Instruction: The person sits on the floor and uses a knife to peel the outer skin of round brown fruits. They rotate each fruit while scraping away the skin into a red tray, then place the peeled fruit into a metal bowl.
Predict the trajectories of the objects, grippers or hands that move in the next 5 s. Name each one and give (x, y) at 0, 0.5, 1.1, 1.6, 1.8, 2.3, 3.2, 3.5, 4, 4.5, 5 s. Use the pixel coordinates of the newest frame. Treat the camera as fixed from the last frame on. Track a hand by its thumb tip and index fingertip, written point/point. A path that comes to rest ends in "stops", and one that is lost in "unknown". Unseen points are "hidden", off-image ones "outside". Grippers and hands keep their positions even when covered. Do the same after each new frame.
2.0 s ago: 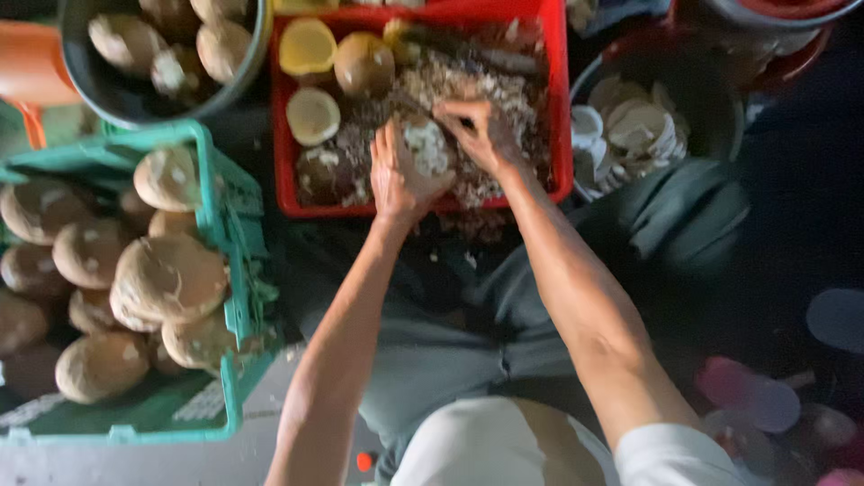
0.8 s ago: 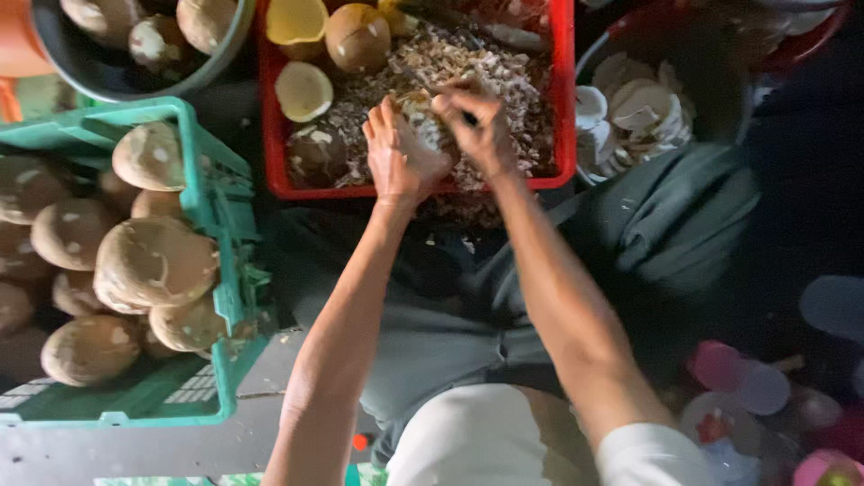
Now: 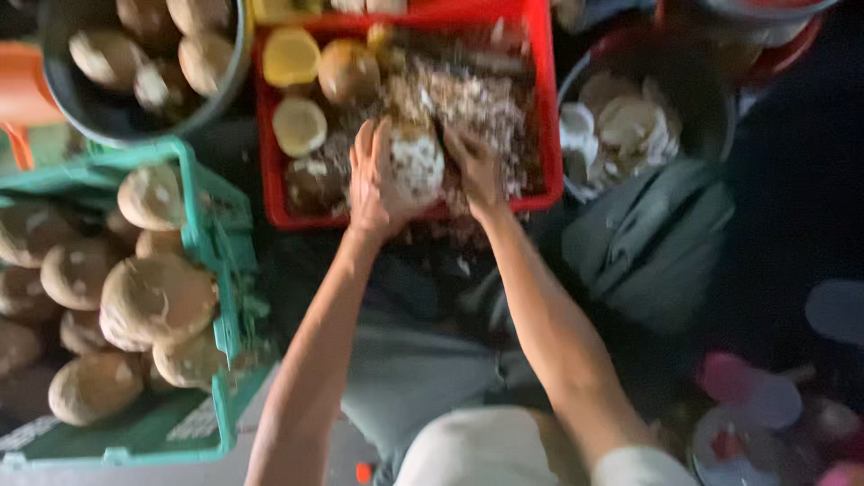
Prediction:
small dark-handled knife: (441, 134) hidden hidden (425, 122) (426, 104) (441, 118) (420, 115) (441, 133) (443, 118) (442, 124) (449, 120)
left hand: (441, 194)/(388, 121) (419, 170)/(395, 119) (438, 181)/(389, 125) (439, 183)/(390, 124) (434, 180)/(384, 124) (438, 188)/(385, 120) (433, 168)/(393, 122) (440, 173)/(390, 124) (445, 179)/(388, 131) (434, 160)/(381, 122) (437, 172)/(389, 119)
right hand: (452, 135)/(442, 137) (424, 140)/(422, 133) (438, 125)/(428, 126) (431, 128)/(423, 125) (438, 126)/(434, 133) (452, 126)/(443, 125) (418, 132)/(418, 134) (429, 130)/(433, 139) (448, 127)/(443, 134) (418, 128)/(421, 128) (428, 126)/(428, 124)

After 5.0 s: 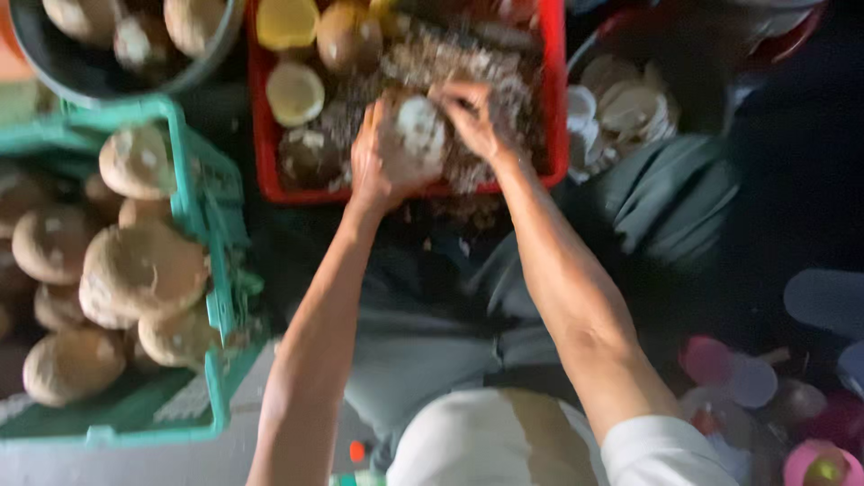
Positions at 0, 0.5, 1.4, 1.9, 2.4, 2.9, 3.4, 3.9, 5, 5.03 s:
partly peeled brown coconut: (416, 132) (418, 138) (414, 131) (421, 130) (417, 126) (409, 153) (414, 141) (407, 133) (418, 132) (423, 131)
small dark-handled knife: (450, 99) (453, 106) (443, 102) (437, 100) (461, 103) (423, 105) (447, 101) hidden hidden hidden
left hand: (435, 153)/(388, 95) (440, 155)/(393, 104) (444, 154)/(378, 89) (446, 153)/(390, 96) (448, 151)/(380, 96) (428, 205)/(394, 99) (444, 171)/(386, 108) (445, 149)/(409, 108) (451, 159)/(409, 110) (451, 161)/(406, 110)
right hand: (428, 105)/(428, 102) (428, 112)/(428, 111) (437, 124)/(435, 116) (428, 110)/(427, 108) (443, 101)/(434, 98) (437, 118)/(430, 111) (457, 117)/(452, 108) (408, 134)/(403, 132) (421, 107)/(423, 106) (421, 109)/(423, 108)

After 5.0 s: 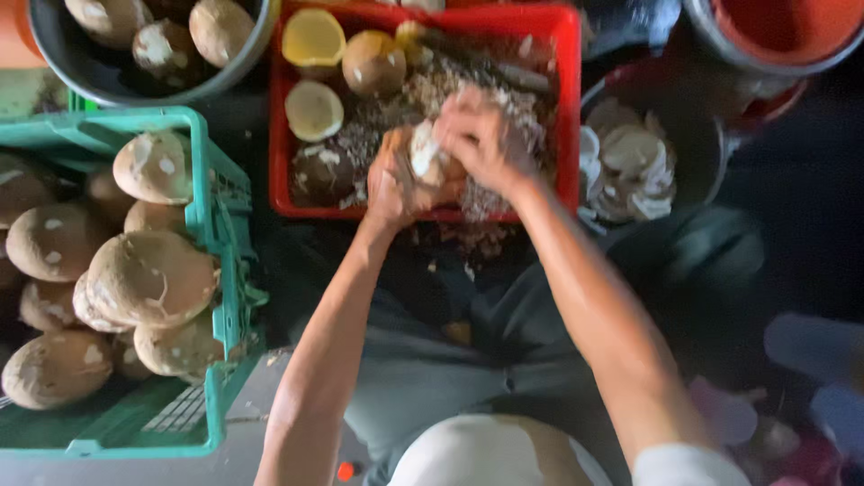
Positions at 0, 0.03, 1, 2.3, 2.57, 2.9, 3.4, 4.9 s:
partly peeled brown coconut: (432, 154) (436, 153) hidden (430, 163) (423, 175) (431, 168) (429, 158) (431, 157)
small dark-handled knife: hidden hidden hidden (472, 125) (400, 152) hidden hidden (460, 132)
left hand: (462, 183)/(424, 132) (461, 185)/(422, 132) (442, 169)/(437, 148) (446, 204)/(404, 113) (452, 184)/(407, 118) (453, 192)/(412, 117) (454, 181)/(406, 117) (451, 179)/(406, 115)
right hand: (437, 131)/(438, 129) (437, 132)/(437, 130) (418, 149)/(419, 145) (485, 131)/(480, 127) (429, 147)/(431, 146) (423, 130)/(426, 131) (433, 136)/(431, 134) (441, 122)/(437, 121)

